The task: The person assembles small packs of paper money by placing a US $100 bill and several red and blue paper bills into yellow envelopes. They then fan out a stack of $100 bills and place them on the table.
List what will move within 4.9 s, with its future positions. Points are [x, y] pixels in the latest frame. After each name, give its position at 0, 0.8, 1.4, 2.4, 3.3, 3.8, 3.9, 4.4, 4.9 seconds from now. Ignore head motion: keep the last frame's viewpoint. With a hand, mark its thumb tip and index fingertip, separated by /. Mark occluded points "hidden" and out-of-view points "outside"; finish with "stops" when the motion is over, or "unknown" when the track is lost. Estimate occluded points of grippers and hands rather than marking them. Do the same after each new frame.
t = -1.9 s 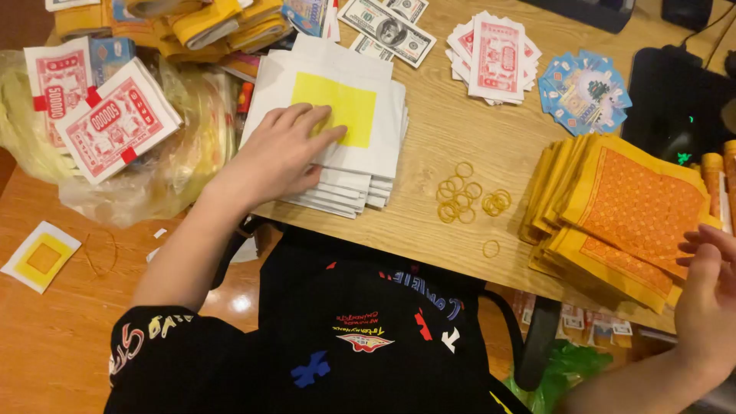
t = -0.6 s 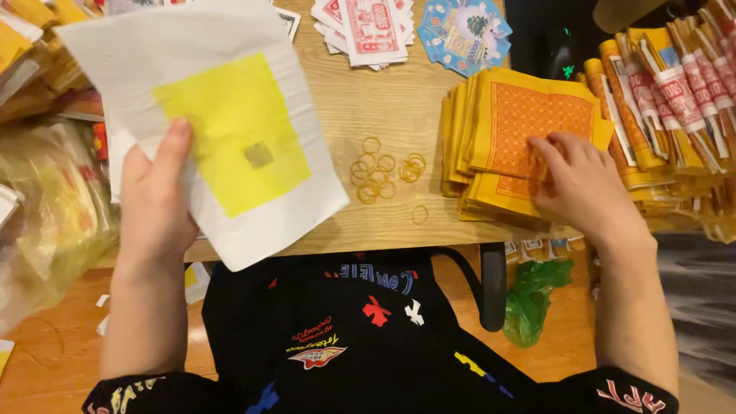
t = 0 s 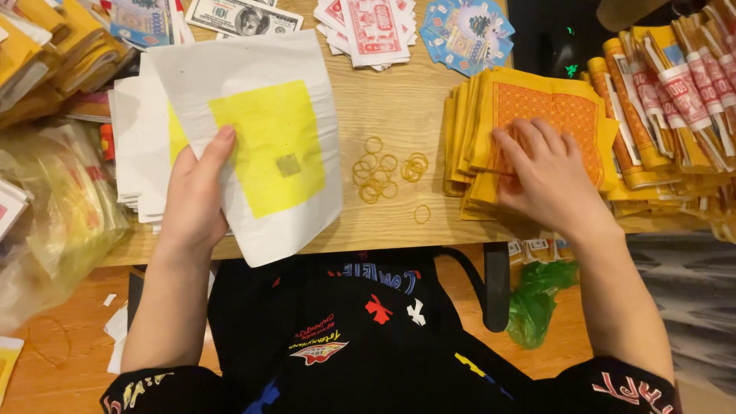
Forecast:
white paper with yellow square: [260, 146] [318, 152] [378, 112] [398, 138] [408, 178] [410, 190] [403, 197] [452, 279] [426, 140]
yellow paper with orange pattern: [543, 129] [534, 106] [412, 110] [414, 59] [405, 160] [417, 139] [411, 141] [454, 237] [391, 176]
left hand: [229, 133]/[239, 109] [288, 143]/[300, 138] [391, 172]/[384, 110] [416, 237]/[397, 156] [325, 184]/[346, 162] [342, 199]/[353, 162] [342, 193]/[353, 155] [316, 253]/[375, 199] [386, 166]/[386, 138]
right hand: [505, 186]/[499, 131] [556, 120]/[553, 96] [414, 165]/[415, 138] [441, 137]/[448, 101] [437, 188]/[439, 169] [476, 178]/[471, 152] [472, 182]/[463, 154] [493, 196]/[474, 205] [463, 127]/[417, 84]

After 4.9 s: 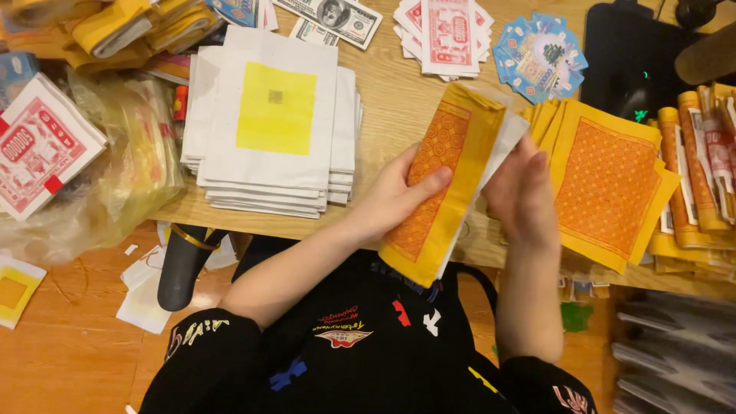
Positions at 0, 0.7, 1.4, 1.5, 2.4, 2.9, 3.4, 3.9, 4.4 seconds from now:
yellow paper with orange pattern: [443, 184] [467, 192] [529, 153] [529, 151] [523, 142] [498, 123] [450, 121] [415, 134] [414, 135]
US $100 bill: [330, 13] [330, 13] [344, 14] [342, 16] outside [505, 119] [451, 118] [414, 119] [409, 117]
blue paper bill: [544, 61] [544, 61] [544, 61] [544, 61] [544, 61] [544, 61] [544, 61] [537, 61] [566, 59]
left hand: [450, 174]/[452, 146] [455, 217]/[453, 193] outside [314, 5]/outside outside [474, 122]/[463, 120] [441, 113]/[442, 105] [408, 120]/[414, 109] [406, 122]/[416, 118]
right hand: [547, 150]/[497, 98] [463, 151]/[486, 125] [535, 139]/[533, 120] [533, 135]/[536, 118] [539, 126]/[550, 112] [551, 109]/[536, 69] [481, 85]/[479, 62] [525, 39]/[556, 41] [567, 37]/[585, 31]

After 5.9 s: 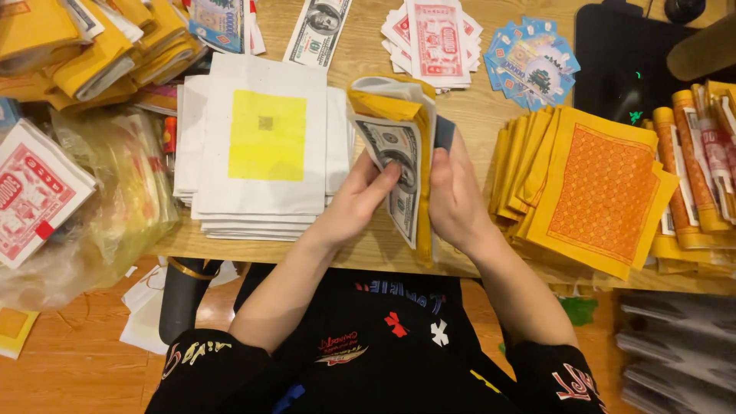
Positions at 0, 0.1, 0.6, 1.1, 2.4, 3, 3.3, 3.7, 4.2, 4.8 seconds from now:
yellow paper with orange pattern: [399, 161] [387, 167] [364, 156] [365, 156] [402, 171] [416, 171] [417, 168] [399, 188] [376, 180] [390, 173]
US $100 bill: [393, 175] [384, 173] [360, 156] [359, 155] [398, 127] [408, 162] [410, 164] [387, 153] [371, 180] [385, 172]
blue paper bill: [444, 133] [428, 132] [393, 109] [393, 107] hidden hidden hidden [441, 135] [407, 125] hidden
red and white paper bill: [438, 41] [438, 41] [433, 30] [479, 27] [441, 169] [421, 197] [428, 197] [424, 209] [516, 155] [477, 160]
left hand: [394, 165]/[405, 136] [383, 165]/[392, 141] [359, 148]/[368, 127] [357, 146]/[368, 123] [397, 155]/[393, 127] [408, 184]/[403, 163] [411, 188]/[408, 157] [389, 167]/[397, 142] [364, 160]/[378, 139] [375, 154]/[381, 131]
right hand: [443, 146]/[414, 119] [423, 148]/[401, 115] [407, 34]/[444, 13] [496, 5]/outside [446, 152]/[441, 113] [445, 181]/[454, 142] [430, 183]/[448, 158] [455, 182]/[422, 145] [552, 142]/[577, 129] [528, 185]/[509, 128]

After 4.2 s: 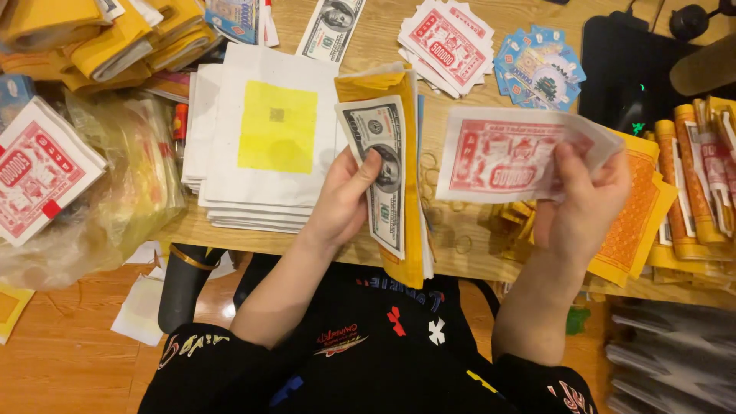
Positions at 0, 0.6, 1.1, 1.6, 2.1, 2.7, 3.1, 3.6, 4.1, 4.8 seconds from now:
yellow paper with orange pattern: [385, 175] [400, 168] [404, 171] [403, 167] [441, 167] [407, 184] [423, 201] [422, 187] [427, 135] [496, 149]
US $100 bill: [381, 175] [395, 167] [403, 171] [401, 133] [444, 140] [408, 159] [425, 168] [422, 158] [453, 154] [502, 147]
red and white paper bill: [523, 158] [486, 159] [493, 177] [414, 181] [442, 181] [412, 186] [425, 205] [426, 192] [455, 164] [474, 174]
yellow rubber band: hidden hidden hidden hidden hidden hidden hidden [507, 187] [460, 177] hidden
left hand: [375, 154]/[389, 135] [387, 149]/[392, 127] [398, 154]/[400, 134] [396, 153]/[390, 133] [422, 183]/[426, 155] [394, 183]/[404, 152] [412, 195]/[427, 180] [408, 185]/[417, 152] [452, 179]/[442, 172] [414, 149]/[417, 115]
right hand: [560, 145]/[584, 134] [537, 184]/[519, 129] [427, 188]/[455, 165] [414, 203]/[421, 161] [447, 176]/[451, 171] [460, 187]/[462, 180] [440, 205]/[440, 197] [484, 195]/[490, 146] [455, 169]/[455, 172] [495, 157]/[518, 136]

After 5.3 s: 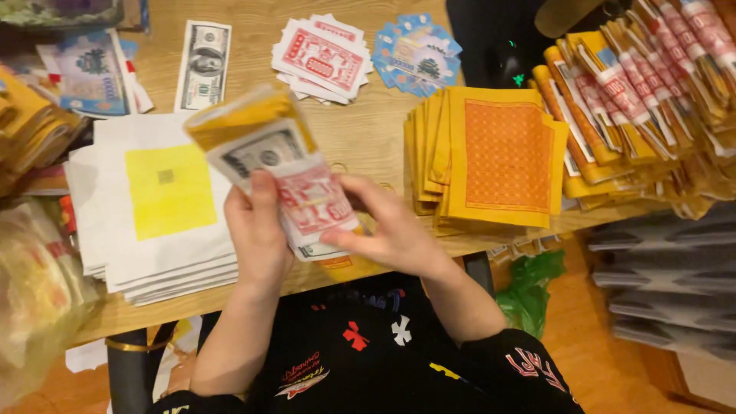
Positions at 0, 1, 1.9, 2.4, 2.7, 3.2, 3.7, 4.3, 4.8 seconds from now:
yellow paper with orange pattern: [282, 178] [463, 108] hidden hidden hidden hidden hidden hidden hidden
US $100 bill: [270, 161] [453, 68] hidden hidden hidden hidden hidden hidden hidden
red and white paper bill: [313, 201] [480, 119] hidden hidden hidden hidden hidden hidden hidden
white paper with yellow square: [170, 190] [170, 190] [170, 190] [170, 190] [170, 190] [170, 190] [171, 186] [179, 186] [115, 180]
left hand: [257, 171]/[275, 160] [298, 197]/[306, 176] unknown
right hand: [326, 240]/[327, 177] [484, 181]/[498, 165] [375, 200]/[363, 169] [376, 202]/[363, 179] [458, 155]/[449, 148] [513, 146]/[538, 132] [510, 147]/[532, 133] [511, 146]/[539, 132] [509, 145]/[535, 144]

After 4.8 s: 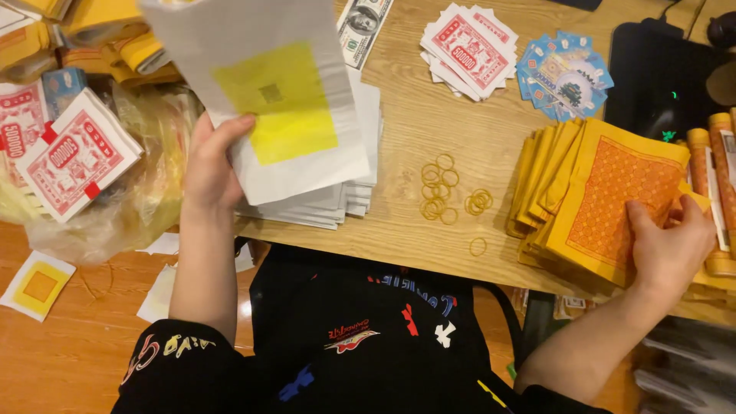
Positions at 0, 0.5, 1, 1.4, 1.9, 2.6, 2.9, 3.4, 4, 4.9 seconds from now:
white paper with yellow square: [274, 101] [402, 192] [458, 167] [429, 152] [489, 183] [478, 184] [512, 220] [464, 222] [469, 206] [494, 266]
yellow paper with orange pattern: [619, 201] [614, 206] [633, 238] [512, 189] [603, 164] [540, 154] [585, 152] [507, 174] [517, 145] [470, 239]
left hand: [249, 122]/[246, 90] [372, 200]/[388, 170] [419, 147]/[435, 135] [467, 185]/[469, 161] [516, 243]/[550, 231] [483, 264]/[514, 228] [424, 182]/[438, 134] [424, 195]/[447, 158] [411, 196]/[435, 163] [480, 210]/[500, 209]
right hand: [632, 202]/[664, 211] [651, 202]/[681, 195] [721, 223]/outside [567, 173]/[593, 153] [678, 260]/[568, 167] [525, 214]/[530, 204] [596, 237]/[604, 195] [554, 253]/[554, 209] [563, 209]/[564, 194] [524, 181]/[495, 172]

